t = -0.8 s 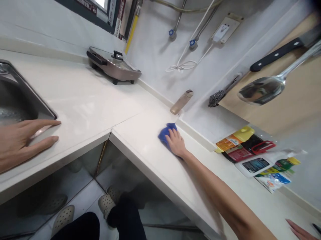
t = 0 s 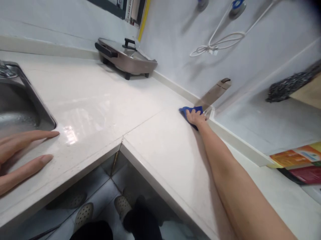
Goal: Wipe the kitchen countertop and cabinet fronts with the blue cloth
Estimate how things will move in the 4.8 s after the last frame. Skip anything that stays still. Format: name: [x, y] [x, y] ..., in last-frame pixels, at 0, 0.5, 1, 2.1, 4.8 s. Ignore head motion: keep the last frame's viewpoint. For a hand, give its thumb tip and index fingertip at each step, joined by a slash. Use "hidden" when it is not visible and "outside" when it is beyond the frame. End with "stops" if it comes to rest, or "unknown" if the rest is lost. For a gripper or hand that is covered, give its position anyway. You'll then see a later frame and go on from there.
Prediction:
blue cloth: [166, 123] [149, 113] [153, 151] outside outside

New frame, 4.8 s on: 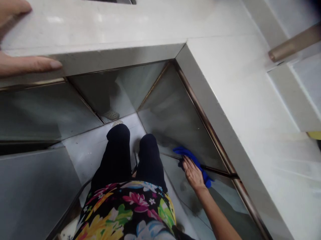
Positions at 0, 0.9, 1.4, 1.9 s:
blue cloth: [192, 164] [182, 107] [205, 148] [198, 132]
right hand: [185, 167]/[180, 157] [175, 113]/[170, 106] [197, 152]/[196, 143] [189, 137]/[188, 127]

